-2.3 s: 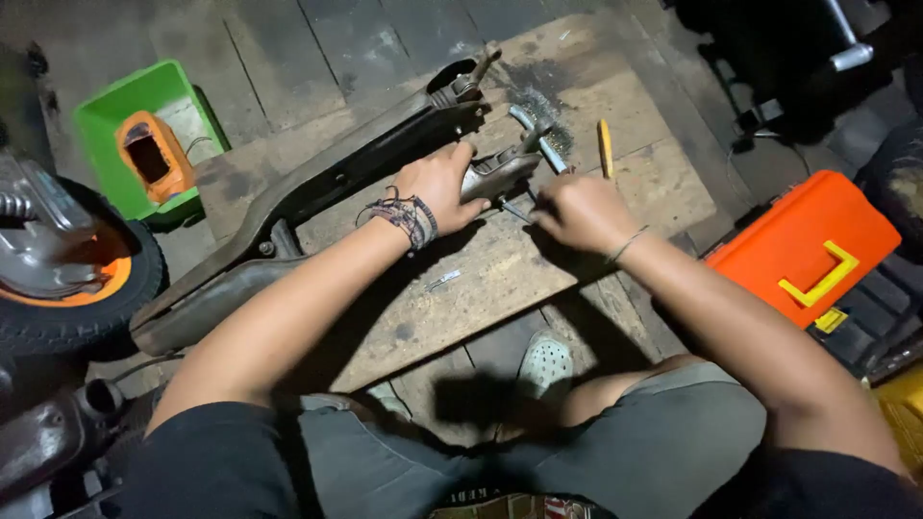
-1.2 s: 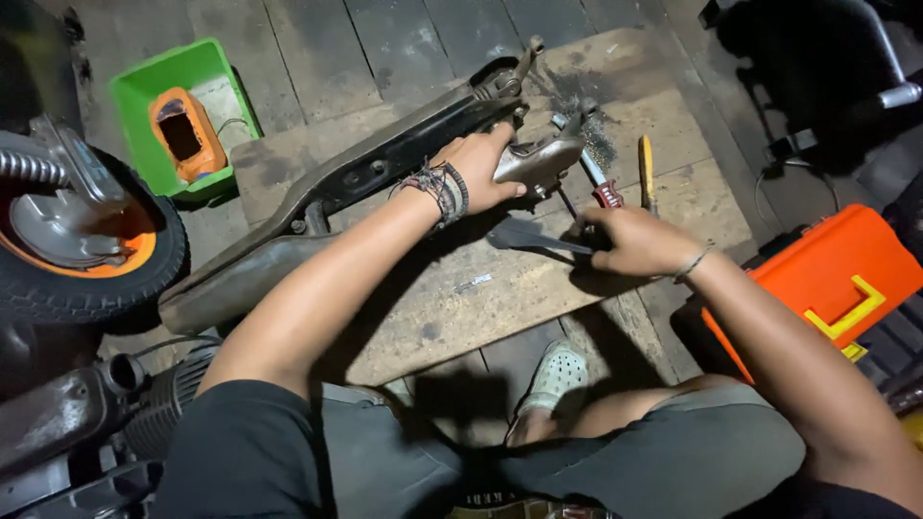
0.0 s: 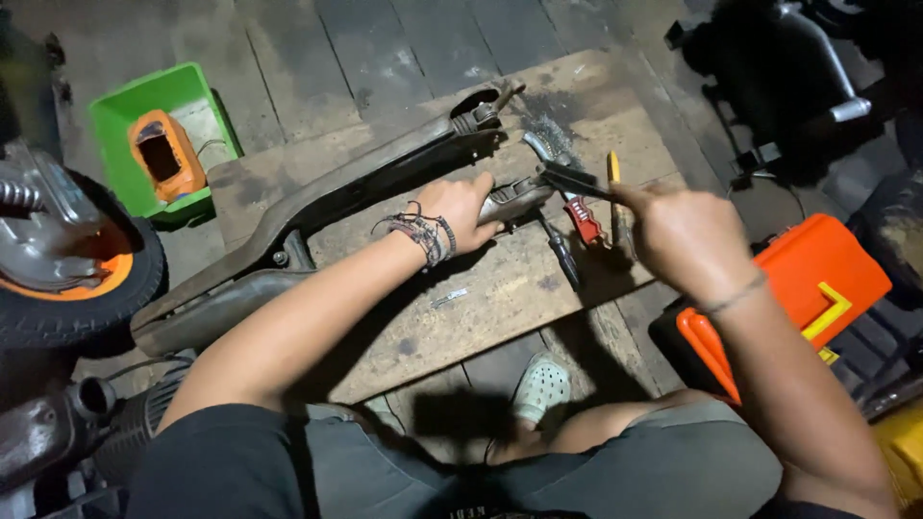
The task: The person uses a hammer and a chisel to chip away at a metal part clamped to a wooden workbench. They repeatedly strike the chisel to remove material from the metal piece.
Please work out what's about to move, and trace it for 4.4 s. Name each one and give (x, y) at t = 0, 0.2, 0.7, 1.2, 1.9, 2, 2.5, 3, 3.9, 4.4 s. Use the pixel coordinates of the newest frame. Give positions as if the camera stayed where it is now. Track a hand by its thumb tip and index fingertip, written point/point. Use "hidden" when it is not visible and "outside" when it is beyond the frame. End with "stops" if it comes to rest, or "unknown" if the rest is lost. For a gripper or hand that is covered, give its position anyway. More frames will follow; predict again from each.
black-handled brush: (594, 189) (599, 178) (553, 190) (538, 190) (550, 194) (540, 191) (540, 192) (559, 194) (564, 197) (556, 201)
left hand: (493, 228)/(479, 196) (494, 227)/(479, 197) (496, 226)/(482, 194) (501, 227)/(482, 199) (503, 225)/(484, 199) (504, 225)/(484, 198) (503, 226)/(485, 199) (507, 224)/(490, 196) (503, 222)/(485, 194) (486, 242)/(507, 191)
right hand: (649, 219)/(621, 194) (649, 210)/(645, 194) (579, 209)/(589, 219) (563, 205)/(572, 222) (573, 211)/(585, 233) (564, 206)/(573, 231) (564, 206)/(577, 230) (582, 206)/(598, 237) (592, 211)/(608, 230) (581, 217)/(597, 232)

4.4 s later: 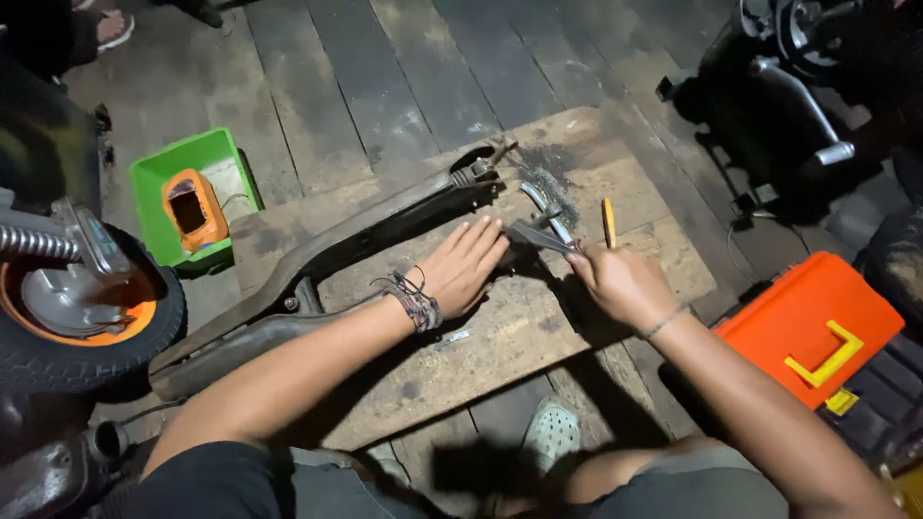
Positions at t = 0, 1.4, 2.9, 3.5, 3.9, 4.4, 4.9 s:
black-handled brush: (549, 244) (553, 243) (569, 239) (562, 238) (556, 238) stops
left hand: (485, 283)/(503, 235) (470, 299)/(505, 251) (470, 294)/(501, 249) (468, 295)/(501, 252) (465, 291)/(500, 251) stops
right hand: (574, 259)/(590, 272) (575, 262)/(593, 270) (592, 256)/(609, 251) (580, 259)/(600, 257) (569, 257)/(590, 263) (560, 255)/(582, 266) (557, 253)/(583, 261)

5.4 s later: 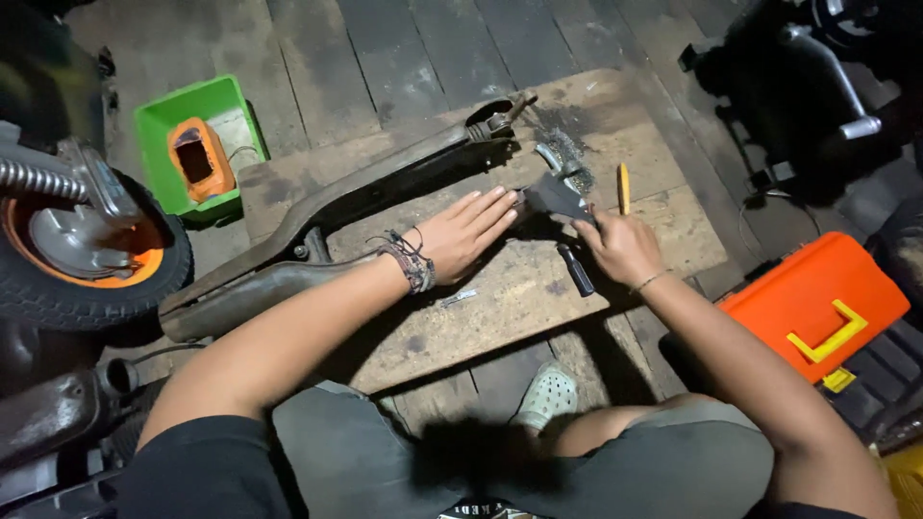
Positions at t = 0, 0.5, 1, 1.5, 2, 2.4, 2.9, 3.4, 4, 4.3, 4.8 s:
black-handled brush: (570, 205) (569, 195) (624, 146) (620, 123) (599, 153) (570, 172) (596, 152) (596, 153) (601, 154) (594, 159) (616, 152)
right hand: (578, 223)/(598, 234) (583, 214)/(605, 224) (641, 177)/(633, 182) (614, 137)/(616, 129) (590, 168)/(620, 158) (569, 179)/(596, 166) (582, 166)/(614, 162) (590, 167)/(619, 163) (601, 167)/(621, 154) (590, 171)/(608, 161) (613, 162)/(634, 149)

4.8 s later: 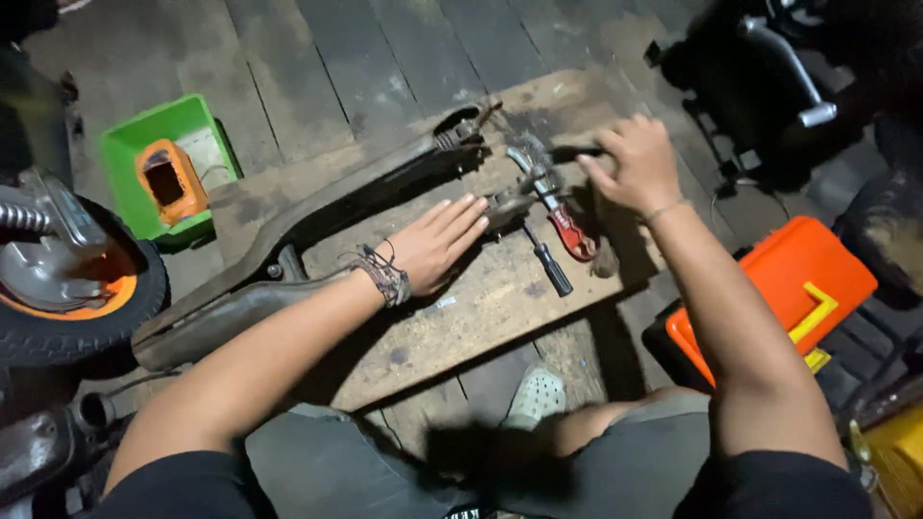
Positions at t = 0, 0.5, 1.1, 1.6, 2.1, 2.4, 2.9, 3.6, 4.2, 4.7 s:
black-handled brush: (584, 151) (564, 155) (569, 163) (600, 145) (608, 145) (557, 156) (560, 161) (547, 164) (563, 162) (562, 186)
right hand: (582, 161)/(601, 147) (558, 162)/(586, 160) (564, 174)/(588, 170) (598, 156)/(620, 158) (596, 156)/(622, 157) (557, 164)/(580, 154) (551, 171)/(580, 165) (545, 171)/(571, 168) (559, 175)/(580, 172) (558, 196)/(583, 190)

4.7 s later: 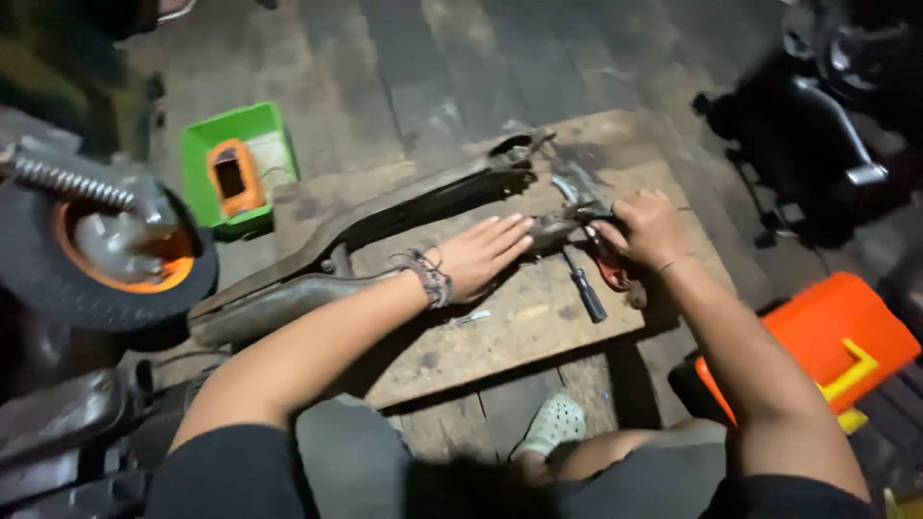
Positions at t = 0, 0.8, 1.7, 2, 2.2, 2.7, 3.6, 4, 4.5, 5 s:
black-handled brush: (600, 213) (599, 207) (595, 183) (600, 188) (596, 189) (601, 187) (597, 207) (652, 178) (528, 180) (542, 117)
left hand: (494, 275)/(529, 234) (491, 275)/(530, 233) (497, 274)/(534, 232) (499, 271)/(535, 229) (509, 269)/(536, 224) (512, 269)/(541, 224) (507, 268)/(538, 225) (510, 267)/(539, 225) (525, 202)/(522, 184) (536, 129)/(525, 127)
right hand: (595, 223)/(620, 220) (593, 215)/(621, 207) (588, 192)/(616, 187) (594, 196)/(627, 190) (592, 195)/(620, 191) (596, 194)/(622, 199) (599, 212)/(627, 208) (650, 188)/(675, 190) (531, 216)/(540, 194) (553, 224)/(552, 197)

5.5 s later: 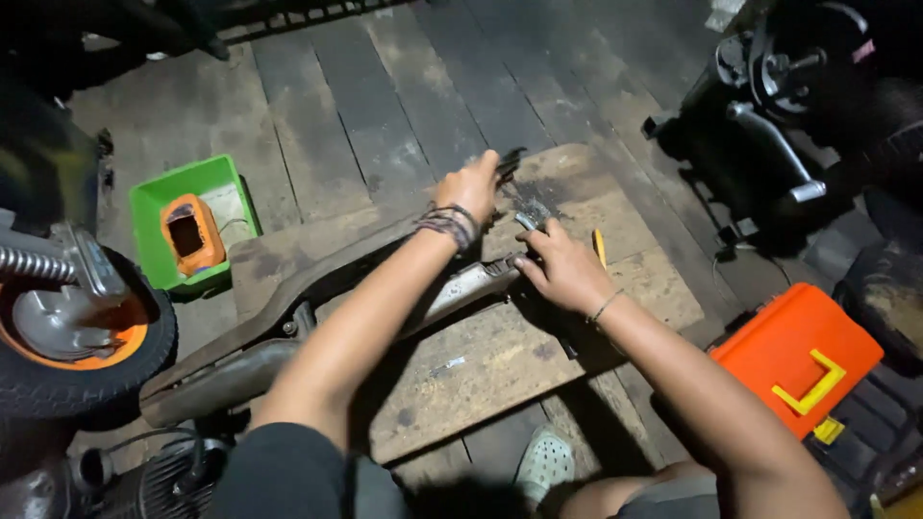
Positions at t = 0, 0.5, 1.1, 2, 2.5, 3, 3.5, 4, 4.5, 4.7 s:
black-handled brush: (505, 164) (498, 171) (503, 166) (514, 149) (501, 155) (507, 155) (507, 155) (510, 151) (502, 155) (460, 164)
left hand: (492, 176)/(488, 172) (483, 182)/(482, 176) (490, 177)/(489, 168) (504, 160)/(501, 153) (482, 168)/(485, 159) (497, 165)/(493, 156) (492, 169)/(492, 161) (498, 163)/(494, 159) (483, 163)/(487, 154) (444, 169)/(446, 163)

